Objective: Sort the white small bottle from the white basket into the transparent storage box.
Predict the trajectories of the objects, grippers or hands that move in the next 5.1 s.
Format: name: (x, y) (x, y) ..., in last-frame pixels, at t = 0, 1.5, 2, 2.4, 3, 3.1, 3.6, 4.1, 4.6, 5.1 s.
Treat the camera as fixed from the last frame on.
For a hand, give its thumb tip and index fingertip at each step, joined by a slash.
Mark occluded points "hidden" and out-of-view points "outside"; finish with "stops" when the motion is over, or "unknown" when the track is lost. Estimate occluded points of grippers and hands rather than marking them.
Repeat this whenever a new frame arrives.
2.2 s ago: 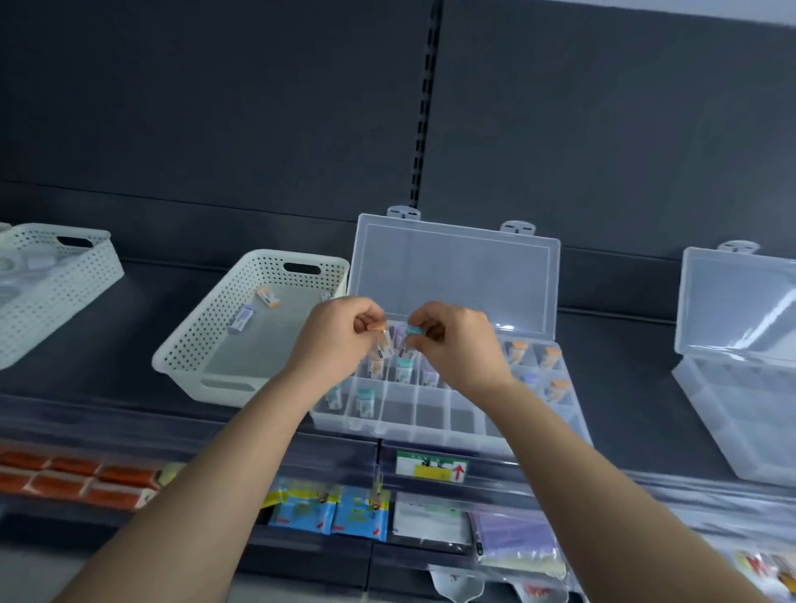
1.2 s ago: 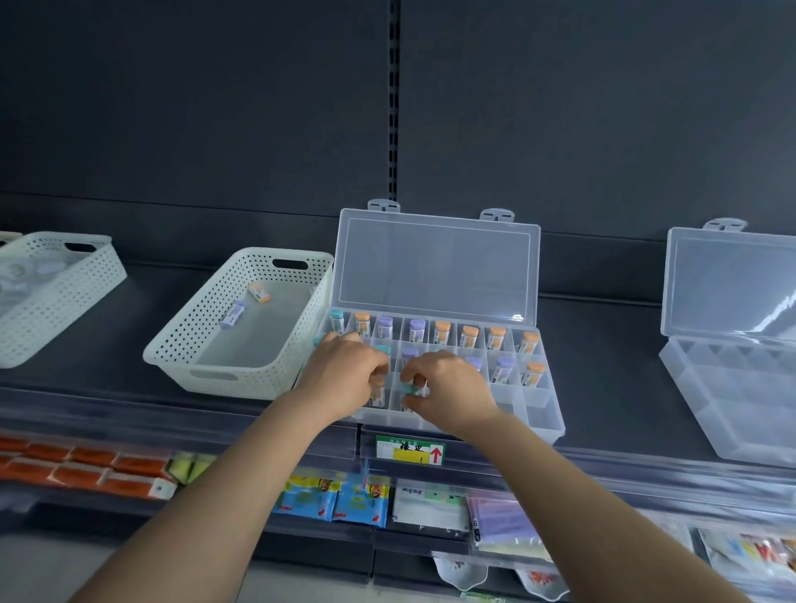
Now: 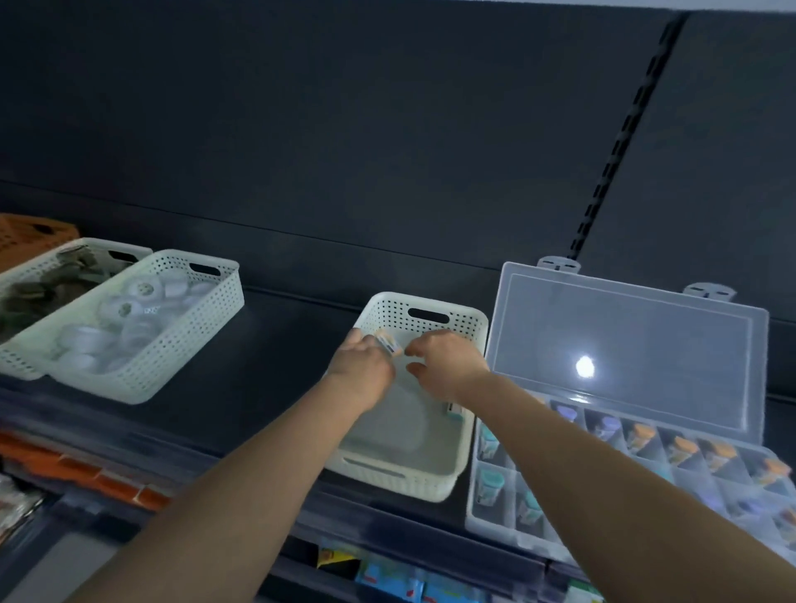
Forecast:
small vial with purple cap: hidden (444, 369) (578, 464) (726, 528) (687, 551) (683, 549) (671, 550) stops
small vial with orange cap: (387, 341) (485, 346) (631, 462) (760, 529) (718, 565) (721, 566) stops
small vial with teal cap: (453, 408) (453, 408) (453, 408) (453, 408) (453, 408) (453, 408) (453, 408) (453, 408) (453, 408) (431, 392)
small vial with purple cap: hidden (457, 359) (457, 359) (457, 359) (457, 359) (457, 359) (457, 359) (457, 359) (448, 354) (458, 340)
left hand: (369, 365)/(375, 364) (445, 362)/(454, 342) (580, 457)/(595, 445) (726, 520)/(738, 532) (684, 530)/(688, 526) (682, 531)/(686, 520) (679, 507)/(670, 483) (446, 391)/(458, 385) (450, 391)/(423, 387) (427, 400)/(420, 389)
right hand: (408, 360)/(403, 346) (483, 341)/(482, 338) (630, 452)/(634, 448) (772, 524)/(774, 515) (720, 551)/(709, 539) (722, 554)/(713, 543) (704, 524)/(697, 501) (517, 407)/(509, 394) (450, 357)/(452, 347) (446, 345)/(444, 345)

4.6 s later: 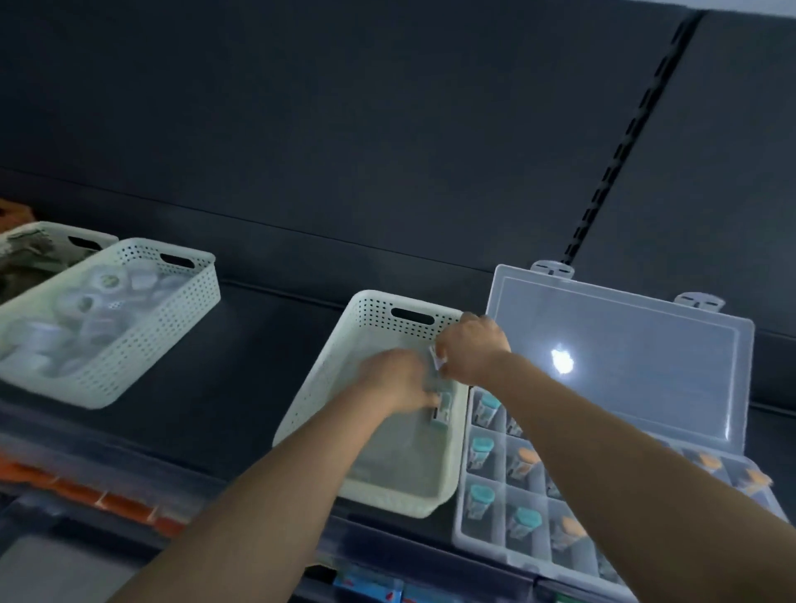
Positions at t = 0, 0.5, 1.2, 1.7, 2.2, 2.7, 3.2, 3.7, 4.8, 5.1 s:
small vial with teal cap: (443, 407) (419, 398) (416, 334) (645, 443) outside (772, 596) (770, 597) hidden hidden hidden
small vial with purple cap: (437, 358) (448, 344) (466, 321) (674, 430) outside outside outside hidden hidden hidden
left hand: (439, 397)/(411, 392) (414, 406)/(407, 394) (415, 345)/(424, 319) (637, 432)/(637, 415) outside (766, 575)/(749, 555) (756, 575)/(750, 550) (663, 531)/(654, 491) outside outside
right hand: (439, 362)/(441, 350) (434, 348)/(433, 348) (474, 323)/(464, 310) (662, 437)/(667, 422) outside outside/(784, 576) outside/(783, 568) (755, 560)/(735, 508) (59, 489)/(74, 461) (71, 387)/(88, 358)

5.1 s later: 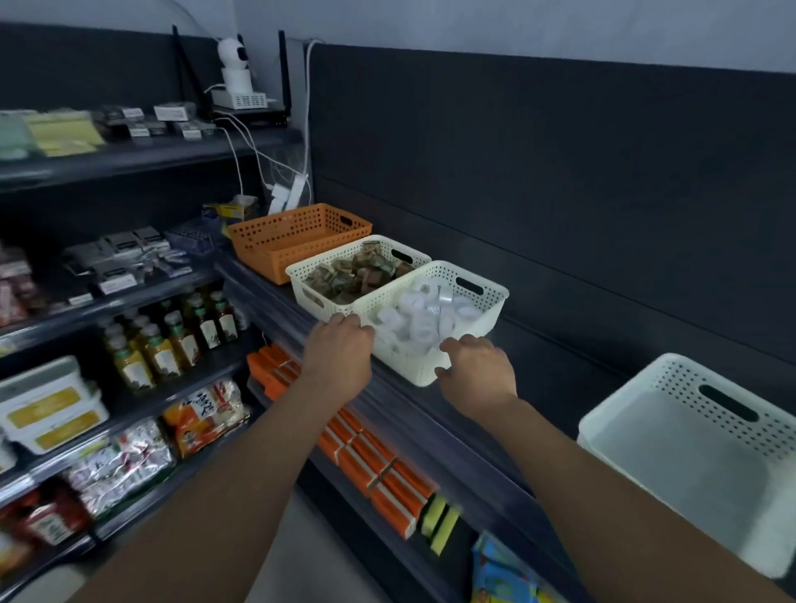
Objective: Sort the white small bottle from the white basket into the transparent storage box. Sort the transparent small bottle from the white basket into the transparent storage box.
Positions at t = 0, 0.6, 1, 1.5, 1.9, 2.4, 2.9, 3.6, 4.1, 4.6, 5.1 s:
white perforated basket of clear tape rolls: (430, 321) (434, 324) (447, 332) (503, 328) (689, 459) outside hidden hidden hidden hidden hidden
left hand: (360, 348)/(366, 339) (385, 305)/(385, 296) (396, 303)/(398, 306) (434, 288)/(427, 302) (576, 379)/(569, 395) outside outside unknown
right hand: (437, 364)/(444, 346) (473, 343)/(483, 334) (492, 355)/(490, 359) (568, 373)/(563, 382) outside unknown

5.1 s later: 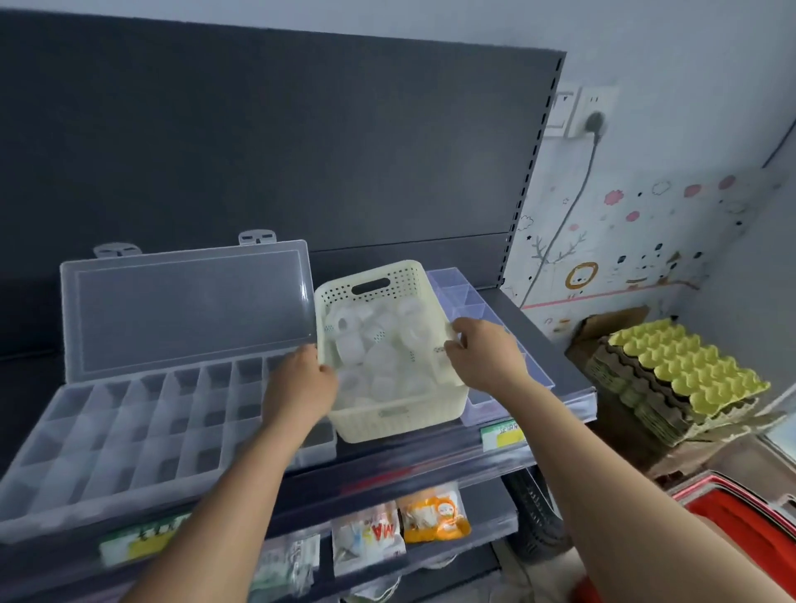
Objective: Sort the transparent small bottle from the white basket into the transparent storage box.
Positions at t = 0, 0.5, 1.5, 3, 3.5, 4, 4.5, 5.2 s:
white perforated basket of clear tape rolls: (388, 351) (372, 345) (370, 353) stops
left hand: (315, 364)/(318, 369) (294, 353)/(299, 361) (384, 382)/(374, 372) (416, 283)/(421, 282) (412, 288)/(421, 288) (353, 286)/(362, 285) (365, 356)/(367, 336) (373, 328)/(364, 326)
right hand: (453, 340)/(455, 346) (435, 337)/(441, 344) (409, 372)/(394, 358) (445, 278)/(442, 278) (451, 280)/(452, 287) (401, 295)/(391, 295) (384, 341)/(376, 334) (386, 326)/(381, 310)

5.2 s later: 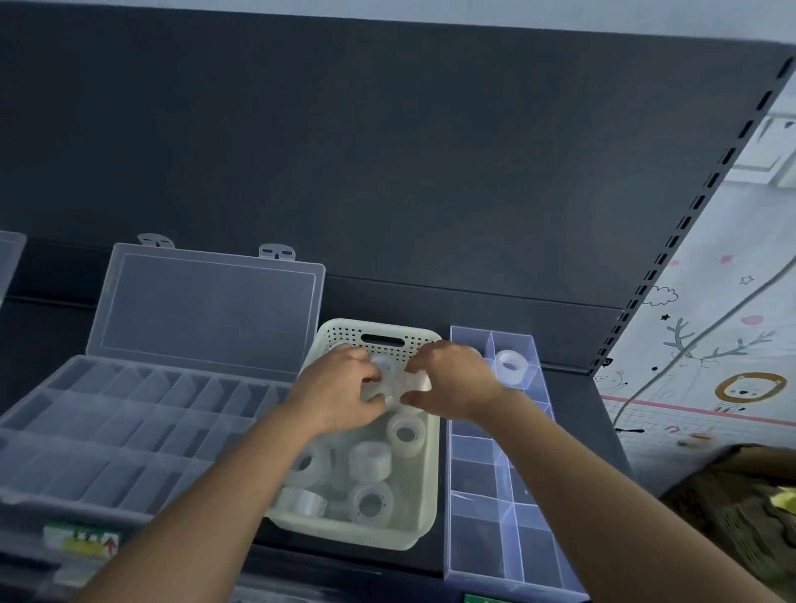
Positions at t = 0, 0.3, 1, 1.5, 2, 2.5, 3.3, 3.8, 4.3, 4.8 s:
clear tape roll: (377, 390) (392, 366) (484, 339) (473, 350) stops
clear tape roll: (414, 384) (419, 375) (514, 338) (508, 352) stops
clear tape roll: hidden hidden hidden hidden hidden (380, 397) (451, 342) (481, 377) (478, 384) (469, 398)
clear tape roll: hidden hidden hidden hidden hidden hidden (487, 335) (514, 380) (511, 393) (514, 405)
left hand: (383, 392)/(378, 383) (388, 356)/(388, 359) (479, 330)/(475, 332) (469, 344)/(466, 344) (446, 323)/(455, 327) (373, 400)/(394, 377) (445, 347)/(442, 339) (465, 372)/(470, 373) (456, 375)/(460, 377) (459, 356)/(457, 366)
right hand: (399, 396)/(405, 369) (407, 389)/(422, 365) (518, 347)/(518, 339) (519, 351)/(521, 359) (491, 337)/(491, 350) (407, 387)/(406, 376) (500, 333)/(500, 335) (520, 375)/(521, 370) (516, 385)/(517, 379) (512, 368)/(522, 382)

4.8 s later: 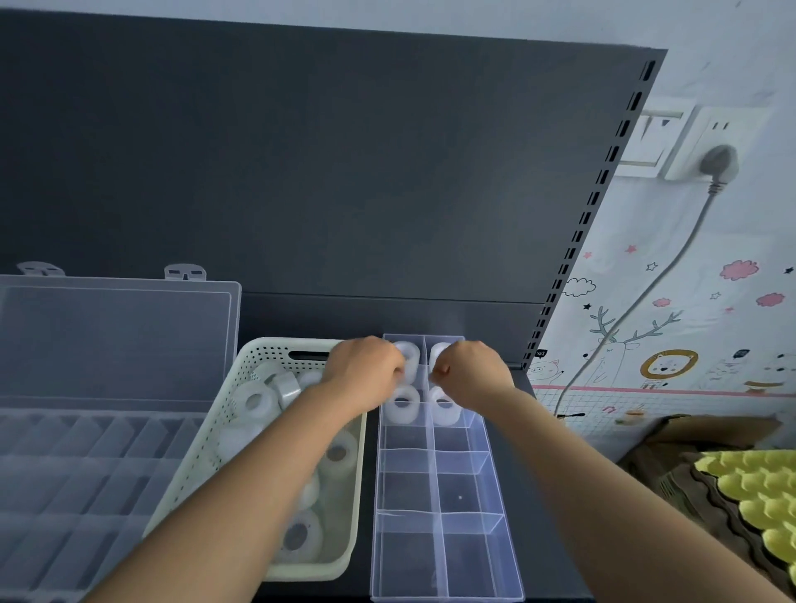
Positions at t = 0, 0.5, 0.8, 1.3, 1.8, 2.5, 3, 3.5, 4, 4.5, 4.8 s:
clear tape roll: (307, 490) (307, 484) (307, 483) (373, 386) (416, 383) (407, 390) (408, 387) (408, 387) (408, 387) hidden hidden
clear tape roll: (338, 454) (359, 425) (371, 408) (393, 378) (442, 380) (444, 392) (450, 394) (450, 394) (450, 394) hidden hidden
clear tape roll: (238, 440) (238, 440) (238, 440) (238, 440) (238, 440) (238, 440) (238, 440) (246, 441) (260, 414) (338, 363) (410, 408)
clear tape roll: (297, 536) (297, 536) (297, 536) (297, 536) (297, 536) (297, 536) (297, 536) (301, 507) (301, 481) (366, 392) (441, 408)
left hand: (387, 366)/(386, 377) (302, 496)/(304, 474) (300, 490)/(300, 479) (369, 389)/(366, 387) (406, 380)/(407, 378) (376, 381)/(380, 394) (274, 414)/(290, 408) (247, 451)/(264, 408) (277, 422)/(265, 420) (338, 363)/(331, 366) (416, 397)/(409, 398)
right hand: (442, 373)/(452, 386) (320, 451)/(328, 437) (331, 445)/(331, 437) (397, 363)/(401, 359) (458, 376)/(455, 377) (454, 382)/(449, 384) (316, 425)/(313, 413) (290, 495)/(290, 461) (284, 500)/(299, 477) (370, 390)/(368, 384) (444, 408)/(443, 403)

